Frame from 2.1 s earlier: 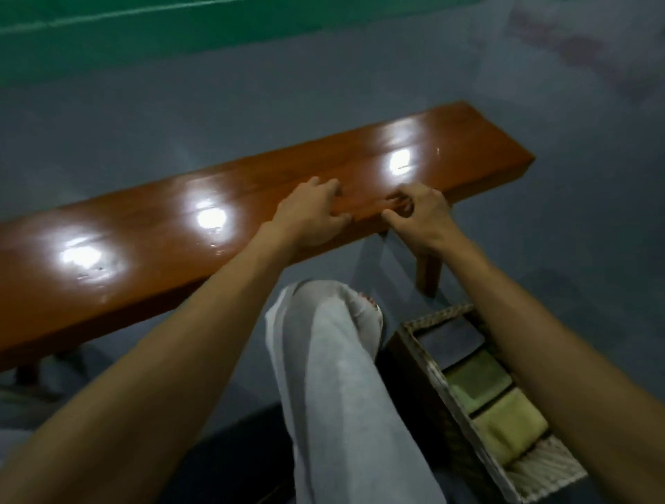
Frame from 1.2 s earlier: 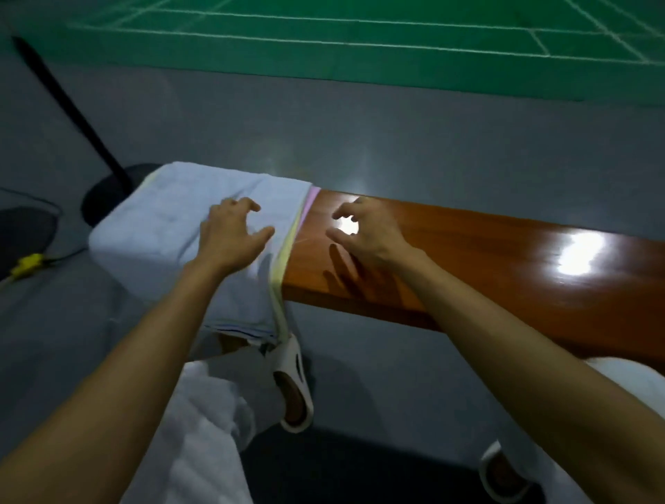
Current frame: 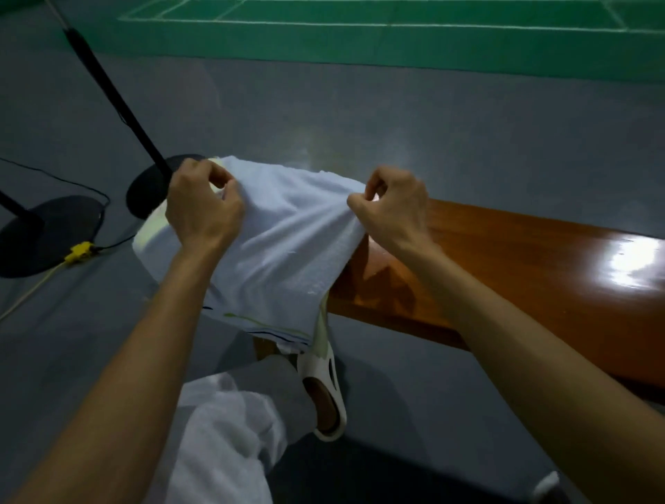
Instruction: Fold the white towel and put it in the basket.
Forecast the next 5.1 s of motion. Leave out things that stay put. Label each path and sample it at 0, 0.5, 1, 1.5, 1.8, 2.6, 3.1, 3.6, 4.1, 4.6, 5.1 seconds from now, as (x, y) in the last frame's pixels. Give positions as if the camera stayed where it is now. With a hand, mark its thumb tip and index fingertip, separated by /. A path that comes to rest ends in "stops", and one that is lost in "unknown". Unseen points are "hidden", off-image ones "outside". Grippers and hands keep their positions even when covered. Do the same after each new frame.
white towel with stripes: (281, 234) (460, 276) (524, 293) (498, 288) (488, 287) (498, 288) (532, 298) (531, 297) (525, 291) (534, 288) (588, 199)
left hand: (226, 181)/(227, 185) (415, 238)/(413, 241) (469, 277)/(459, 282) (447, 252)/(441, 234) (446, 253)/(439, 235) (422, 256)/(409, 262) (458, 268)/(441, 242) (443, 270)/(436, 243) (431, 250)/(427, 242) (443, 240)/(437, 238) (463, 133)/(472, 120)
right hand: (354, 196)/(365, 200) (606, 264)/(622, 271) (662, 281)/outside (608, 276)/(626, 226) (582, 269)/(602, 233) (643, 296)/(656, 311) (663, 294)/outside outside outside outside outside

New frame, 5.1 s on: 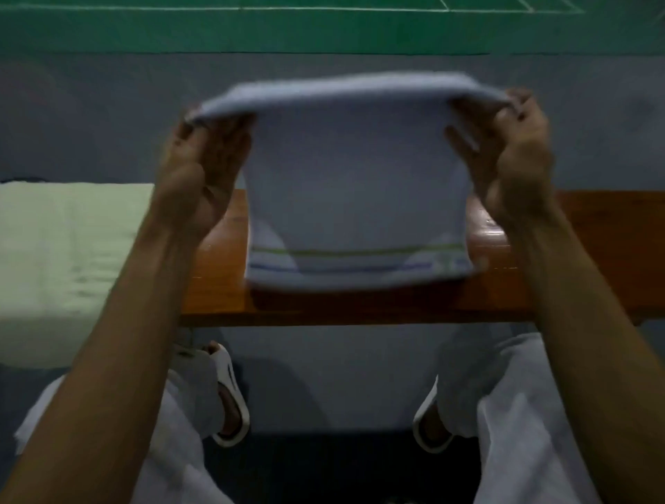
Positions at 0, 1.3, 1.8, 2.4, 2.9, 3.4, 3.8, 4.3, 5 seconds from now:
white towel with stripes: (355, 171) (347, 260) (348, 259) (347, 255) (354, 256) (347, 256) (341, 255) (347, 259) (349, 260)
left hand: (212, 127)/(227, 113) (231, 316)/(238, 319) (276, 214)/(267, 220) (253, 194)/(238, 193) (303, 228)/(289, 201) (322, 232)/(301, 197) (308, 242)/(286, 207) (302, 255)/(272, 217) (251, 238)/(231, 234)
right hand: (489, 117)/(493, 105) (462, 305)/(471, 315) (416, 217)/(431, 219) (428, 194)/(439, 192) (432, 211)/(434, 170) (405, 207)/(427, 159) (368, 242)/(382, 205) (405, 246)/(427, 215) (443, 227)/(451, 227)

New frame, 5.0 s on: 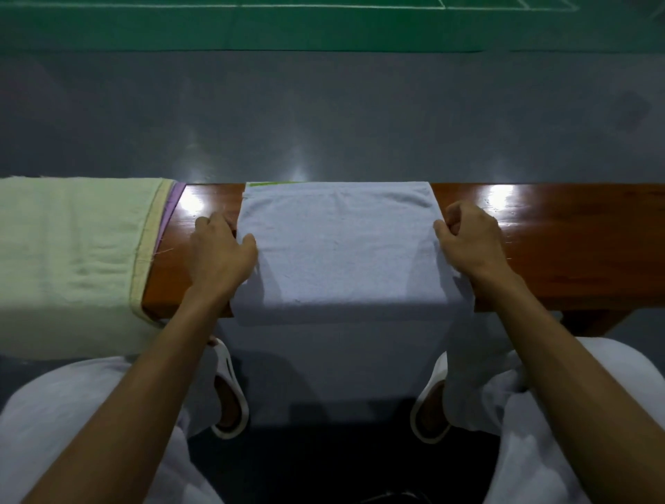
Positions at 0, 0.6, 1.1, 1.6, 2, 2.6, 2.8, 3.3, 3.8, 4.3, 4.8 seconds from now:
white towel with stripes: (346, 251) (348, 252) (348, 252) (349, 250) (347, 244) (350, 223) (350, 225) (345, 150) (343, 238) stops
left hand: (250, 230)/(230, 226) (252, 220)/(246, 228) (252, 235)/(251, 208) (246, 232)/(244, 212) (239, 214)/(237, 204) (231, 194)/(226, 191) (238, 202)/(235, 200) (215, 143)/(215, 131) (212, 269)/(237, 269) (309, 228)/(294, 193) (302, 227)/(270, 195)
right hand: (438, 218)/(446, 218) (439, 213)/(442, 219) (433, 228)/(433, 201) (441, 224)/(442, 205) (453, 211)/(455, 191) (465, 187)/(474, 181) (457, 202)/(466, 195) (480, 147)/(470, 132) (470, 275)/(457, 272) (383, 225)/(392, 187) (392, 216)/(409, 190)

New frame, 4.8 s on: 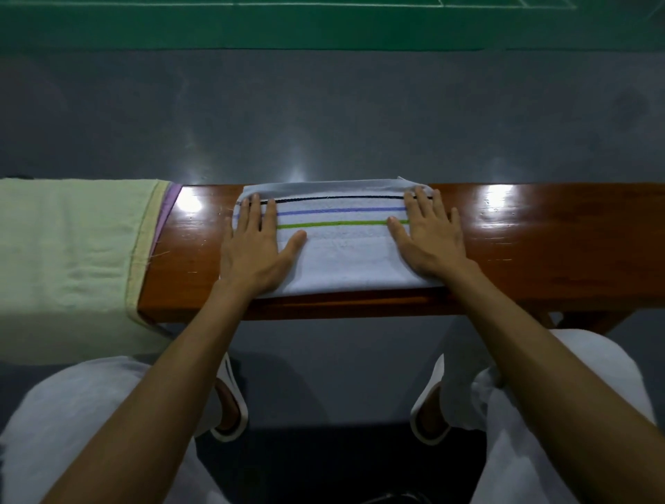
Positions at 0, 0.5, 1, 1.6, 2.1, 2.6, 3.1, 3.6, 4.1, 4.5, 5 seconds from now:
white towel with stripes: (341, 239) (342, 242) (341, 240) (392, 244) (325, 247) (327, 243) (329, 247) (330, 247) (333, 247) (334, 258) (336, 242)
left hand: (300, 229)/(268, 196) (296, 232)/(267, 201) (325, 253)/(305, 216) (310, 204)/(323, 208) (297, 230)/(303, 212) (287, 217)/(268, 203) (341, 265)/(296, 211) (335, 268)/(290, 211) (310, 271)/(307, 246) (301, 314)/(302, 262) (290, 229)/(291, 228)
right hand: (391, 217)/(409, 190) (396, 219)/(410, 189) (416, 231)/(436, 233) (467, 203)/(457, 209) (318, 215)/(324, 189) (348, 235)/(355, 221) (348, 245)/(359, 206) (349, 246)/(367, 204) (359, 276)/(363, 248) (375, 314)/(369, 261) (379, 222)/(372, 214)

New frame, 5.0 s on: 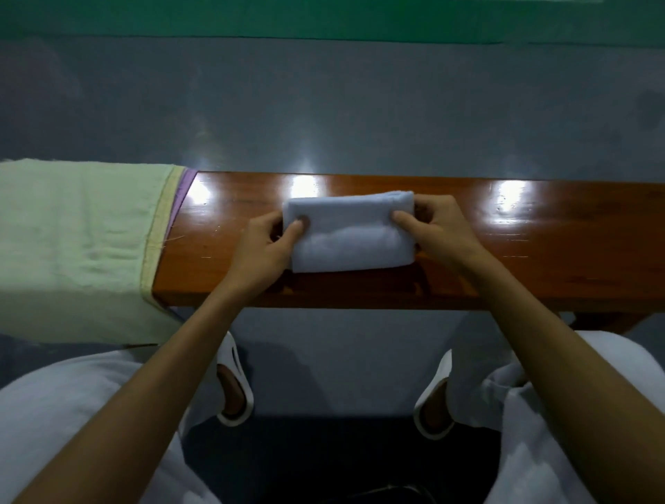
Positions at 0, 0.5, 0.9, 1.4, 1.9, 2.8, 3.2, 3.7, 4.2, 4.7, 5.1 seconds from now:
white towel with stripes: (349, 232) (344, 230) (339, 228) (340, 235) (343, 234) (343, 232) (350, 232) (361, 219) (440, 220) (598, 255) outside
left hand: (304, 217)/(305, 216) (303, 209)/(277, 211) (342, 243)/(331, 211) (309, 238)/(296, 210) (304, 229)/(284, 208) (320, 237)/(308, 216) (318, 231)/(315, 212) (321, 213)/(323, 196) (393, 214)/(396, 194) (528, 237)/(532, 212) (625, 301)/(657, 276)
right hand: (394, 213)/(386, 205) (388, 190)/(405, 199) (349, 248)/(348, 211) (376, 244)/(385, 211) (396, 223)/(401, 200) (376, 228)/(373, 207) (386, 230)/(383, 211) (398, 214)/(397, 193) (480, 218)/(478, 196) (629, 254)/(632, 228) outside

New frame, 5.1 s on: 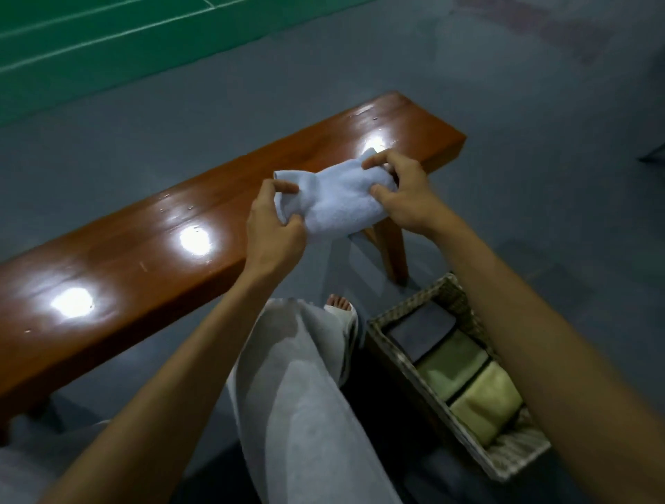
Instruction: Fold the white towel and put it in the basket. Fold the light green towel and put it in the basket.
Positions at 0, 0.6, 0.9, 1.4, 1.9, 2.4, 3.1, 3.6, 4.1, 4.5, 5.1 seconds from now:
white towel with stripes: (335, 198) (448, 276) (460, 320) (456, 355) (453, 357) (456, 354) (451, 360) (451, 360) hidden hidden hidden
left hand: (298, 213)/(298, 186) (431, 274)/(419, 271) (449, 344)/(439, 325) (457, 376)/(442, 361) (466, 404)/(455, 367) (458, 369)/(440, 359) (392, 261)/(382, 239) (260, 199)/(250, 172) (8, 286)/(4, 256) outside outside
right hand: (374, 186)/(366, 167) (476, 278)/(463, 261) (487, 324)/(474, 307) (478, 370)/(472, 346) (476, 368)/(476, 357) (470, 354)/(471, 335) (420, 264)/(424, 247) (294, 197)/(298, 179) (85, 234)/(90, 219) outside outside

